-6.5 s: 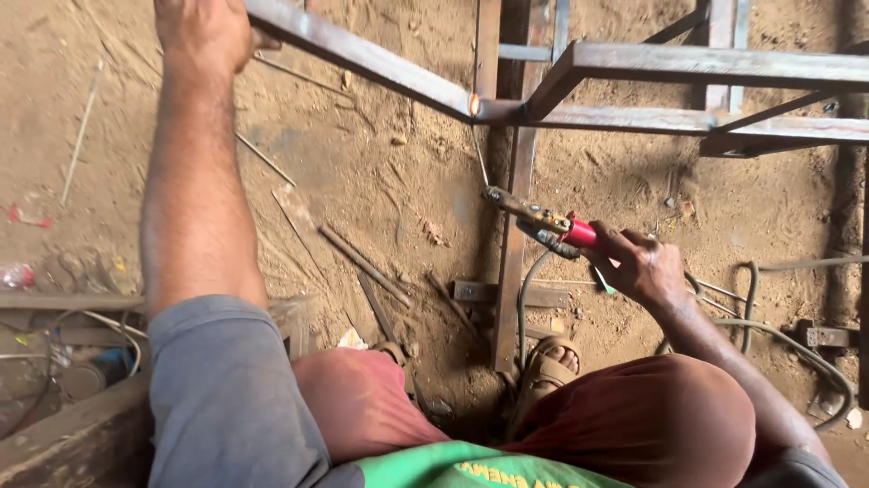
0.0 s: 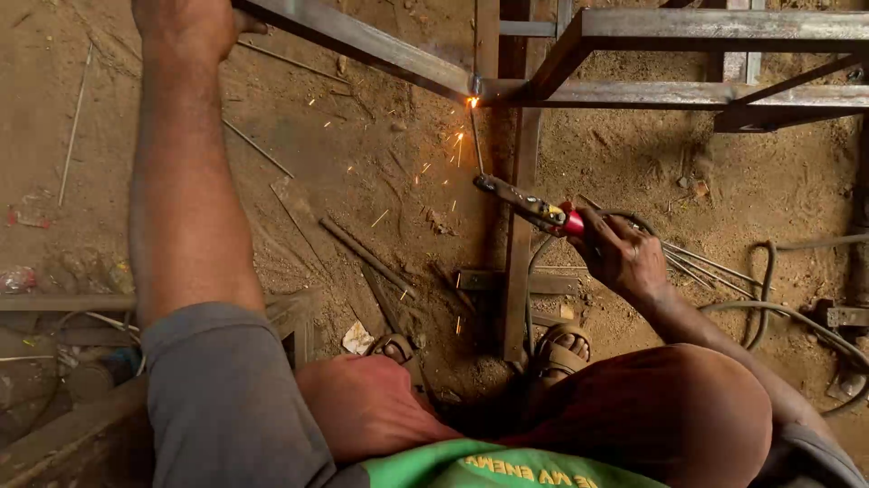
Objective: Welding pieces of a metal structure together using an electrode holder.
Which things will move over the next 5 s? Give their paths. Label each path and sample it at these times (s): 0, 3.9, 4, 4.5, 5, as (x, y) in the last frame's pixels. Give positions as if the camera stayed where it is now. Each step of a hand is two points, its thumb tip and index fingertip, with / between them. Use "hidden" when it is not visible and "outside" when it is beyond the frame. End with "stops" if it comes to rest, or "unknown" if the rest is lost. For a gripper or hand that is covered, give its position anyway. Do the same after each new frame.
red-handled electrode holder with welding rod: (547, 214) outside outside outside outside
left hand: (245, 21)/outside (259, 26)/outside (231, 0)/outside (258, 52)/outside (236, 25)/outside
right hand: (575, 235)/(581, 206) outside outside outside outside

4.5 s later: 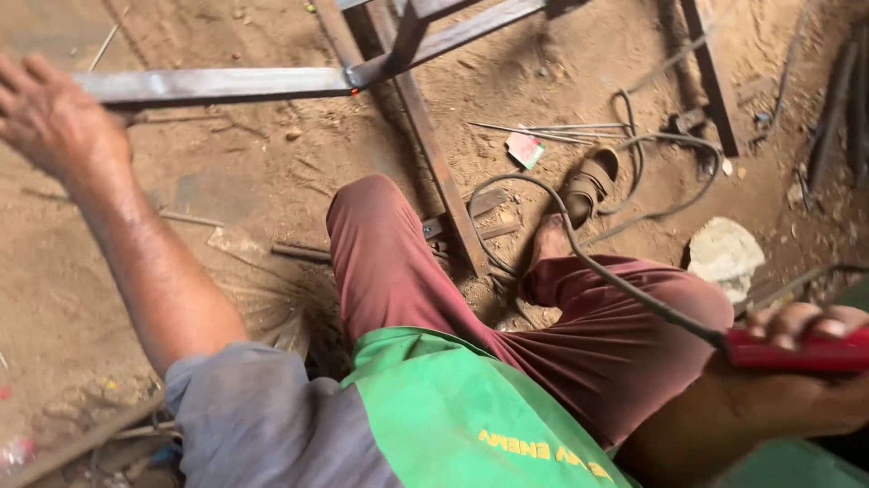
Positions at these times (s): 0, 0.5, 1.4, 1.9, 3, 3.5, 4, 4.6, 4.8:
red-handled electrode holder with welding rod: (828, 352) (712, 277) (424, 167) (425, 161) (614, 171) (532, 135) (508, 115) stops
left hand: (128, 124)/(36, 74) (94, 109)/(41, 70) (147, 142)/(75, 108) (144, 129)/(73, 78) unknown
right hand: outside/(829, 355) (709, 303)/(684, 297) (441, 198)/(453, 169) (442, 190)/(453, 161) (643, 188)/(657, 151) (560, 134)/(550, 115) (528, 116)/(524, 94) (523, 125)/(520, 98) (520, 121)/(518, 93)

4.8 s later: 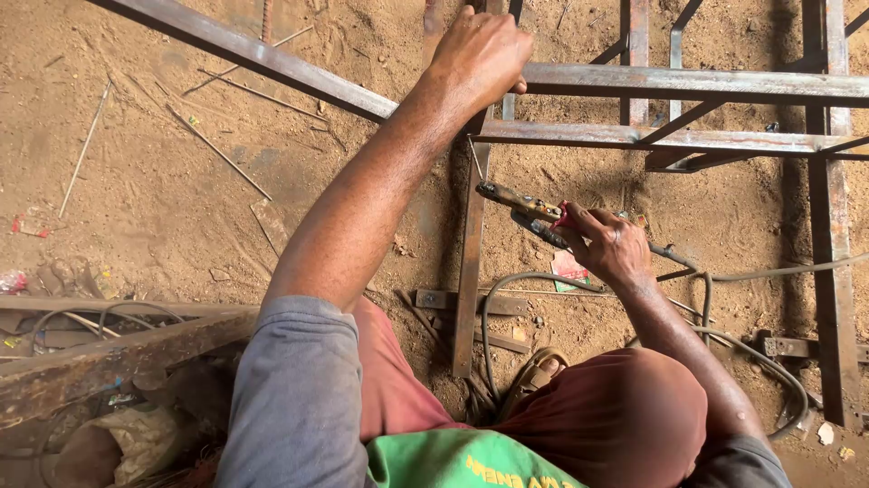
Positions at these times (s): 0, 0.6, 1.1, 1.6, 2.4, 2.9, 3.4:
left hand: (525, 90)/(500, 62) (509, 98)/(488, 79) (446, 118)/(433, 107) (435, 119)/(426, 114) (525, 60)/(516, 67) (511, 58)/(508, 48) (510, 60)/(506, 54)
right hand: (557, 230)/(568, 204) (560, 231)/(561, 207) (568, 222)/(565, 205) (565, 227)/(566, 207) (569, 232)/(565, 208) (553, 240)/(555, 219) (561, 232)/(560, 214)

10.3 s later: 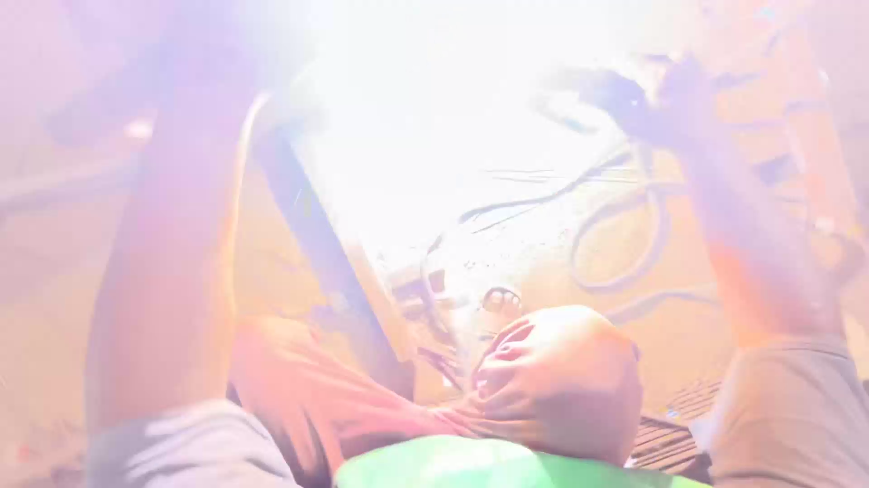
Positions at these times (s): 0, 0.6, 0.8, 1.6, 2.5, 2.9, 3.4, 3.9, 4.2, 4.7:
red-handled electrode holder with welding rod: (597, 92) (640, 74) (637, 63) (623, 63) (618, 63) (616, 66) (616, 65) stops
left hand: (326, 20)/outside (358, 11)/outside (351, 16)/outside (353, 19)/outside (354, 18)/outside (360, 17)/outside (359, 14)/outside (357, 16)/outside stops
right hand: (597, 98)/(606, 77) (606, 89)/(614, 87) (606, 78)/(608, 81) (592, 78)/(602, 79) (581, 81)/(594, 86) (577, 82)/(600, 81) (579, 85)/(598, 78) (576, 86)/(593, 85) stops

